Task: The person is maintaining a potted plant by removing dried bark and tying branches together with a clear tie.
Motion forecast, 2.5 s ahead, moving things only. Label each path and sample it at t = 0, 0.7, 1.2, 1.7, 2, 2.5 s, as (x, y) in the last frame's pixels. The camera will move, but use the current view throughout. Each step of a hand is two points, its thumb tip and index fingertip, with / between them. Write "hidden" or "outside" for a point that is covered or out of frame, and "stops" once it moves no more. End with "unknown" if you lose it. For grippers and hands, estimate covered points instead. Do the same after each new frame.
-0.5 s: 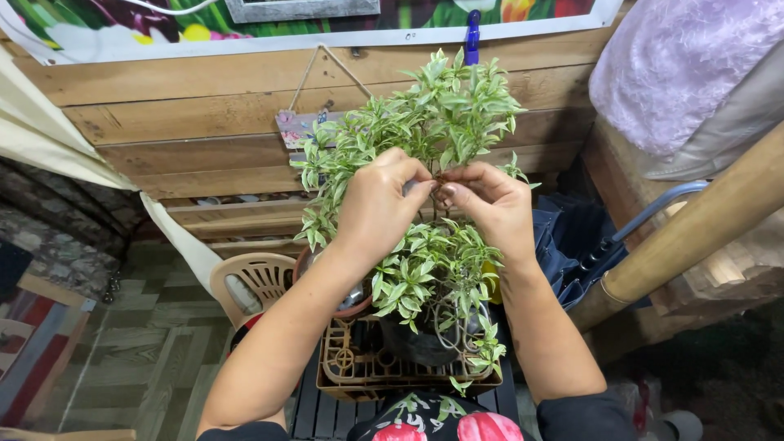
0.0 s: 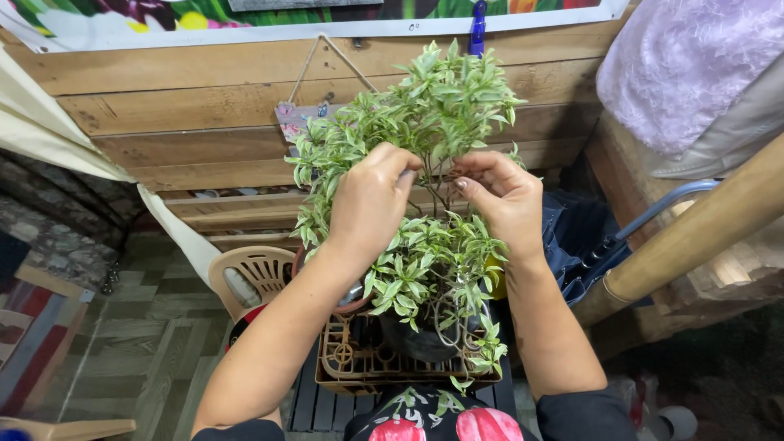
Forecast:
clear plastic tie: (423, 175) (413, 189) (419, 187) (419, 185) (422, 182) (425, 183)
left hand: (417, 173)/(417, 166) (412, 186)/(422, 171) (416, 190)/(425, 174) (416, 187)/(421, 176) (415, 181)/(417, 173) (416, 180)/(421, 174)
right hand: (460, 180)/(461, 162) (437, 187)/(439, 167) (438, 184)/(452, 165) (438, 189)/(440, 179) stops

